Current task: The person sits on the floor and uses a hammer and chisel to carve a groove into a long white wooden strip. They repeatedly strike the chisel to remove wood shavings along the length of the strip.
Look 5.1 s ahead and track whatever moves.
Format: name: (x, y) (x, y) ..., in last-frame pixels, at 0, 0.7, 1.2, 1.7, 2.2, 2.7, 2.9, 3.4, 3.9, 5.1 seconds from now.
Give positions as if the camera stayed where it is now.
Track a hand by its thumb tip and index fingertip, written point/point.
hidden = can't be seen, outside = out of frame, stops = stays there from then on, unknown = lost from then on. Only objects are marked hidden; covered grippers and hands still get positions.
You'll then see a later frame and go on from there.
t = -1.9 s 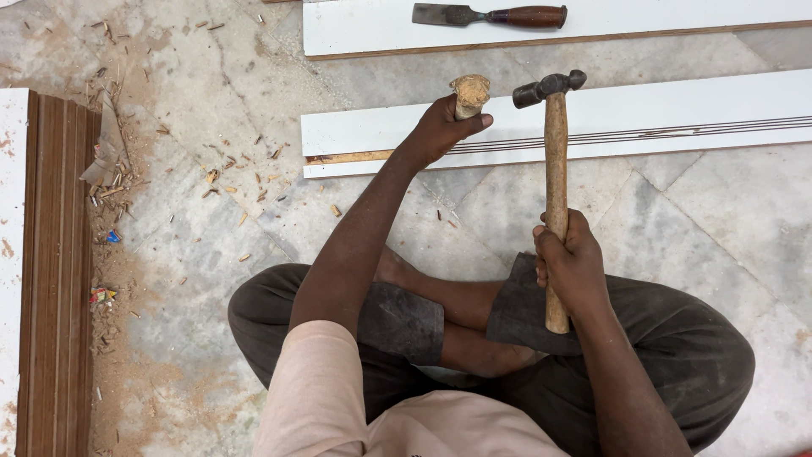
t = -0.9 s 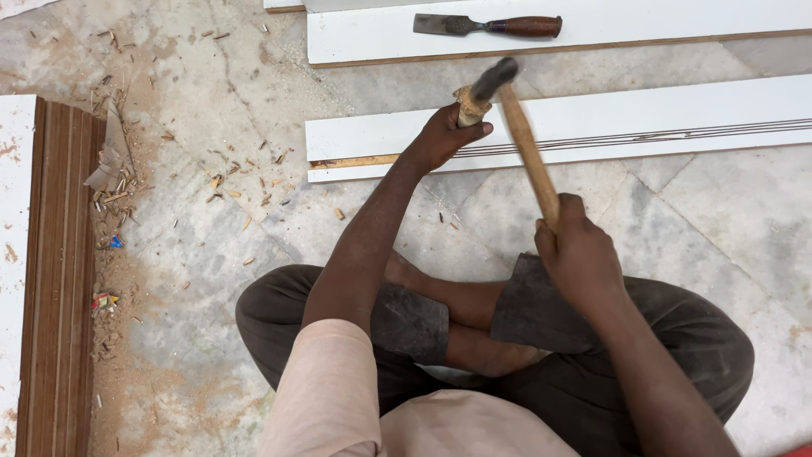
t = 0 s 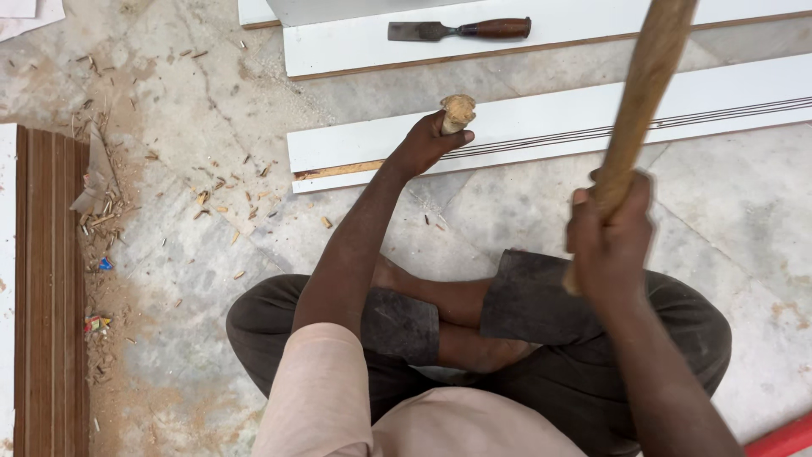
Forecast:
ball-peen hammer with wooden handle: (638, 108) (554, 183) (576, 182) (550, 200) (530, 209) (558, 193) (553, 192) (550, 191) (548, 191) (528, 178)
chisel with pale mushroomed handle: (448, 129) (418, 116) (472, 151) (472, 154) (374, 162) (417, 109) (450, 122) stops
left hand: (472, 135)/(468, 125) (445, 115)/(438, 111) (498, 155)/(489, 143) (487, 161)/(481, 155) (397, 163)/(388, 155) (447, 106)/(435, 114) (480, 123)/(469, 125) (478, 131)/(467, 131) (477, 125)/(470, 125) (479, 132)/(474, 126)
right hand: (574, 196)/(590, 183) (539, 225)/(540, 218) (554, 228)/(557, 217) (536, 242)/(538, 233) (520, 247)/(520, 238) (539, 228)/(540, 221) (534, 229)/(536, 222) (532, 229)/(532, 224) (530, 230)/(531, 225) (548, 223)/(563, 212)

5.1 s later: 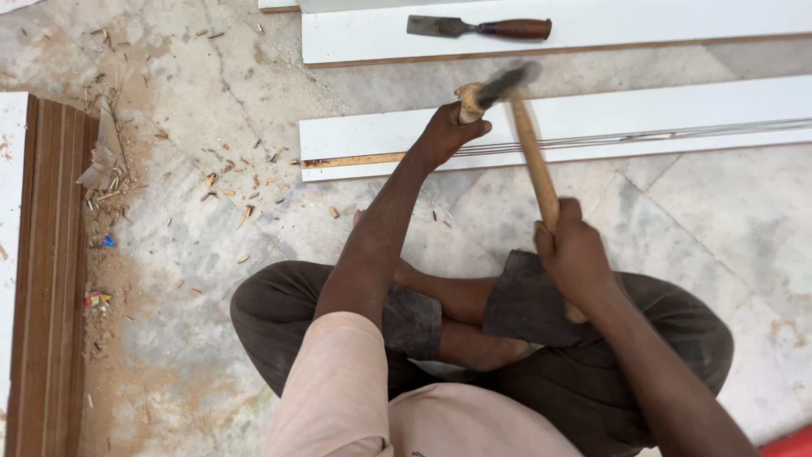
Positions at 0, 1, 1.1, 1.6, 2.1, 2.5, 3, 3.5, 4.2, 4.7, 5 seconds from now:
ball-peen hammer with wooden handle: (539, 175) (615, 152) (569, 181) (575, 180) (577, 175) (586, 173) (566, 183) (567, 194) (595, 184) (587, 182) (578, 182)
chisel with pale mushroomed handle: (462, 121) (481, 113) (485, 114) (487, 123) (447, 106) (470, 124) (486, 120) (465, 142) (474, 143) (327, 156) (234, 144)
left hand: (490, 127)/(485, 121) (504, 124)/(501, 114) (509, 124)/(506, 114) (506, 136)/(499, 126) (479, 107)/(464, 113) (498, 131)/(491, 127) (513, 130)/(506, 125) (491, 157)/(483, 140) (501, 152)/(494, 141) (349, 166)/(345, 151) (266, 132)/(246, 122)
right hand: (558, 221)/(573, 211) (574, 215)/(580, 208) (564, 219)/(570, 214) (558, 217)/(560, 213) (559, 220)/(559, 213) (565, 222)/(567, 213) (562, 227)/(567, 218) (556, 227)/(556, 222) (572, 222)/(574, 216) (567, 220)/(569, 215) (560, 222)/(563, 216)

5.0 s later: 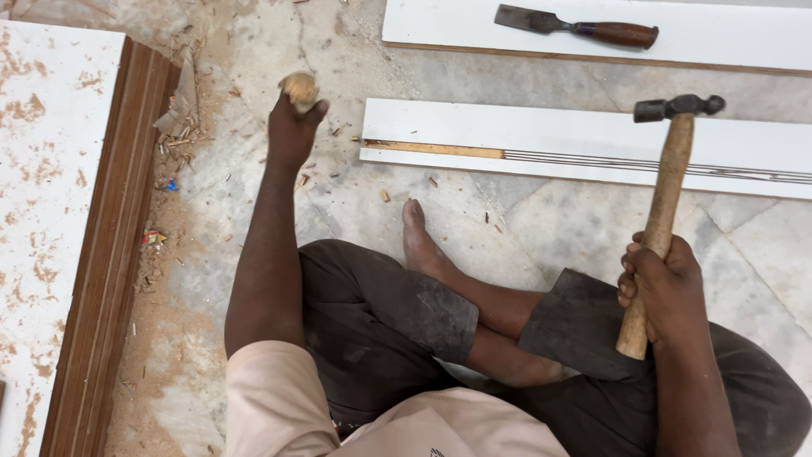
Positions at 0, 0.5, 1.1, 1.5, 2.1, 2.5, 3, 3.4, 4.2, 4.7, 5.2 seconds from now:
ball-peen hammer with wooden handle: (664, 206) (660, 206) (654, 205) (650, 206) (648, 207) (646, 207) (677, 166) (686, 160) (792, 144) (757, 167) (725, 174)
chisel with pale mushroomed handle: (297, 112) (534, 121) (550, 123) (548, 119) (544, 119) (544, 119) (553, 116) (550, 114) (564, 131) (537, 108) (535, 114)
left hand: (329, 103)/(311, 90) (555, 128)/(553, 119) (555, 130)/(564, 117) (553, 128)/(560, 116) (550, 127)/(555, 117) (553, 127)/(557, 118) (565, 124)/(560, 113) (564, 124)/(560, 114) (567, 139)/(577, 108) (550, 115)/(553, 102) (549, 121)/(548, 112)
right hand: (632, 247)/(636, 240) (629, 244)/(632, 238) (623, 244)/(627, 237) (620, 245)/(624, 237) (619, 246)/(623, 240) (618, 246)/(621, 240) (640, 238)/(653, 226) (682, 241)/(710, 227) (699, 234)/(716, 225) (696, 240)/(700, 227) (673, 239)/(678, 232)

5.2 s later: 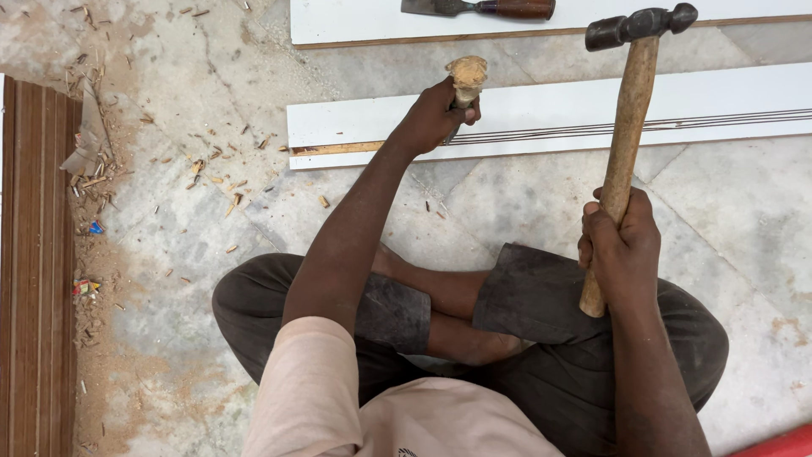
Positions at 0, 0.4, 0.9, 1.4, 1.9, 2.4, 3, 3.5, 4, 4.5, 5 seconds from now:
ball-peen hammer with wooden handle: (625, 140) (621, 145) (590, 153) (605, 153) (594, 154) (594, 154) (588, 154) (588, 153) (562, 149) (706, 290) (742, 83)
chisel with pale mushroomed handle: (459, 105) (430, 121) (385, 104) (427, 114) (344, 115) (489, 98) (492, 104) stops
left hand: (473, 111)/(471, 102) (441, 128)/(439, 124) (401, 113)/(395, 105) (437, 124)/(437, 120) (362, 124)/(350, 116) (499, 107)/(497, 99) (500, 114)/(498, 108) (497, 110)/(493, 106) (504, 114)/(501, 99) stops
right hand: (592, 205)/(596, 198) (589, 208)/(593, 200) (570, 212)/(573, 200) (578, 209)/(582, 201) (572, 211)/(575, 201) (570, 207)/(574, 196) (565, 208)/(569, 197) (567, 209)/(571, 200) (559, 212)/(579, 198) (724, 208)/(710, 216) (648, 186)/(671, 176)

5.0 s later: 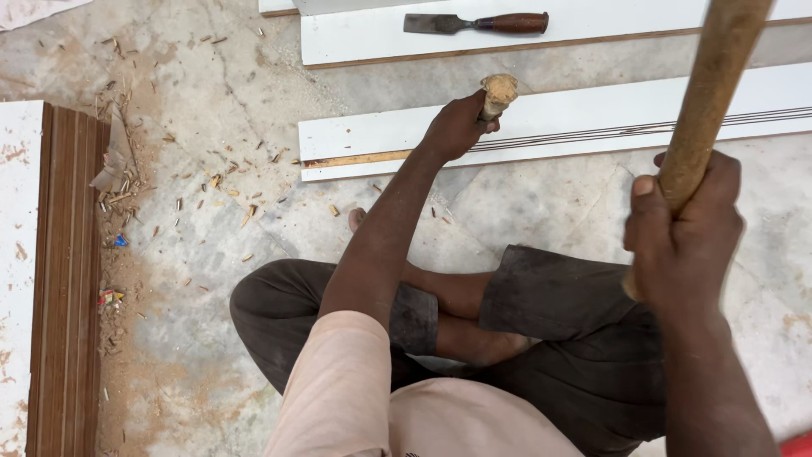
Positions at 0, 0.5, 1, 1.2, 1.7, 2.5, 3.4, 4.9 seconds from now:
ball-peen hammer with wooden handle: (713, 83) (588, 158) (616, 148) (605, 147) (618, 142) (595, 175) (578, 185) (622, 160)
chisel with pale mushroomed handle: (487, 116) (498, 117) (493, 104) (487, 104) (507, 114) (503, 123) (473, 118) (502, 114)
left hand: (496, 121)/(493, 109) (498, 126)/(502, 100) (500, 115)/(499, 96) (497, 115)/(492, 101) (506, 124)/(510, 95) (500, 126)/(516, 108) (473, 124)/(483, 107) (502, 125)/(513, 103)
right hand: (633, 183)/(656, 173) (568, 206)/(578, 201) (588, 201)/(591, 196) (581, 203)/(585, 194) (585, 205)/(591, 198) (574, 211)/(574, 210) (555, 214)/(557, 214) (580, 207)/(580, 206)

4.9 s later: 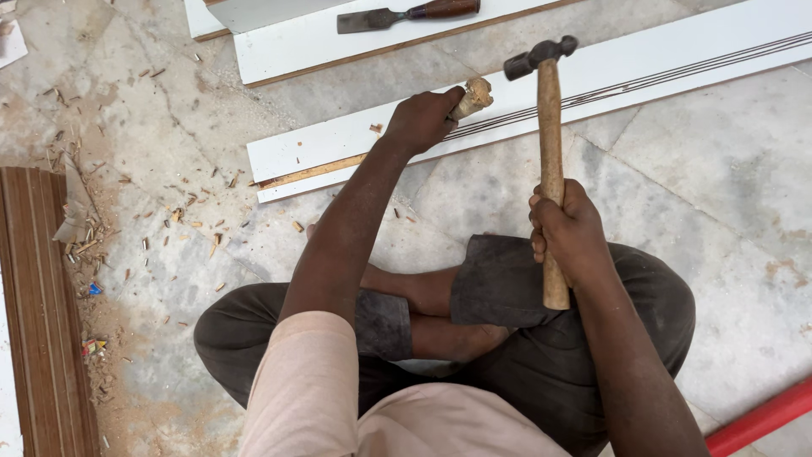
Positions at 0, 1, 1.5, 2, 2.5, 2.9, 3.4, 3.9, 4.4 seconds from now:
ball-peen hammer with wooden handle: (551, 157) (499, 220) (379, 267) (272, 361) (272, 361) (272, 361) (272, 361) (272, 361) hidden
chisel with pale mushroomed handle: (450, 113) (227, 198) (273, 187) (260, 227) (278, 208) (268, 203) (264, 206) (268, 206) (261, 212)
left hand: (453, 124)/(460, 99) (251, 186)/(245, 171) (303, 194)/(296, 173) (291, 227)/(291, 212) (302, 209)/(301, 196) (294, 207)/(292, 192) (291, 210)/(291, 197) stops
right hand: (530, 203)/(531, 201) (496, 225)/(503, 233) (400, 237)/(402, 254) (281, 233)/(287, 241) (109, 409)/outside (207, 330)/(205, 376) (328, 198)/(335, 195) (361, 193)/(366, 176) (330, 201)/(317, 216)

